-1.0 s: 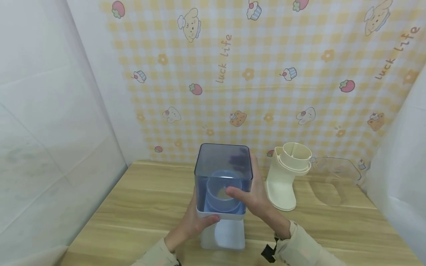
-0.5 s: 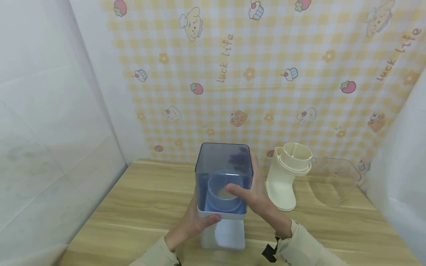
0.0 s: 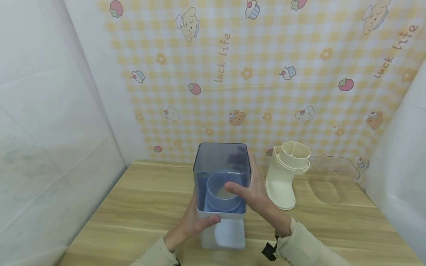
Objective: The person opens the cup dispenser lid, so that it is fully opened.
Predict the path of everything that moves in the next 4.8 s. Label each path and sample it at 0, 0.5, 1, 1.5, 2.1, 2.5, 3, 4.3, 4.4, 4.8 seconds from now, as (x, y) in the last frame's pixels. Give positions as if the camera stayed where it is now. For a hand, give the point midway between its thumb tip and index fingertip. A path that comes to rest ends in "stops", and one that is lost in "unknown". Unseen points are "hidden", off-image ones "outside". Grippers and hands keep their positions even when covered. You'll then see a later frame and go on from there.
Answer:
translucent gray square lid: (222, 177) (224, 175) (225, 176) (223, 177) (230, 137) (224, 140) (219, 159) (229, 163) (231, 164) (234, 165)
right hand: (229, 163) (229, 164) (227, 168) (228, 166) (240, 131) (232, 131) (226, 155) (236, 164) (237, 164) (241, 165)

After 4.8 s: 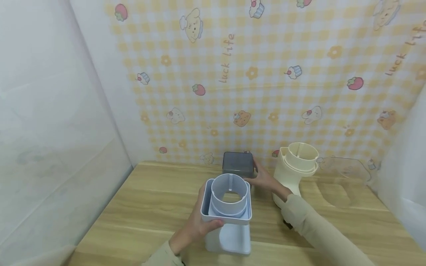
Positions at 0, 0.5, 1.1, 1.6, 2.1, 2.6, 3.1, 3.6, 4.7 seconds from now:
light blue cup dispenser base: (228, 215) (227, 214) (227, 213) (225, 213) (224, 216) (217, 217) (200, 209) (191, 188) (188, 162)
left hand: (215, 200) (207, 197) (196, 230) (194, 214) unknown
right hand: (246, 166) (257, 160) (229, 158) (230, 162) (240, 177) (239, 183) (219, 176) (207, 158) (201, 135)

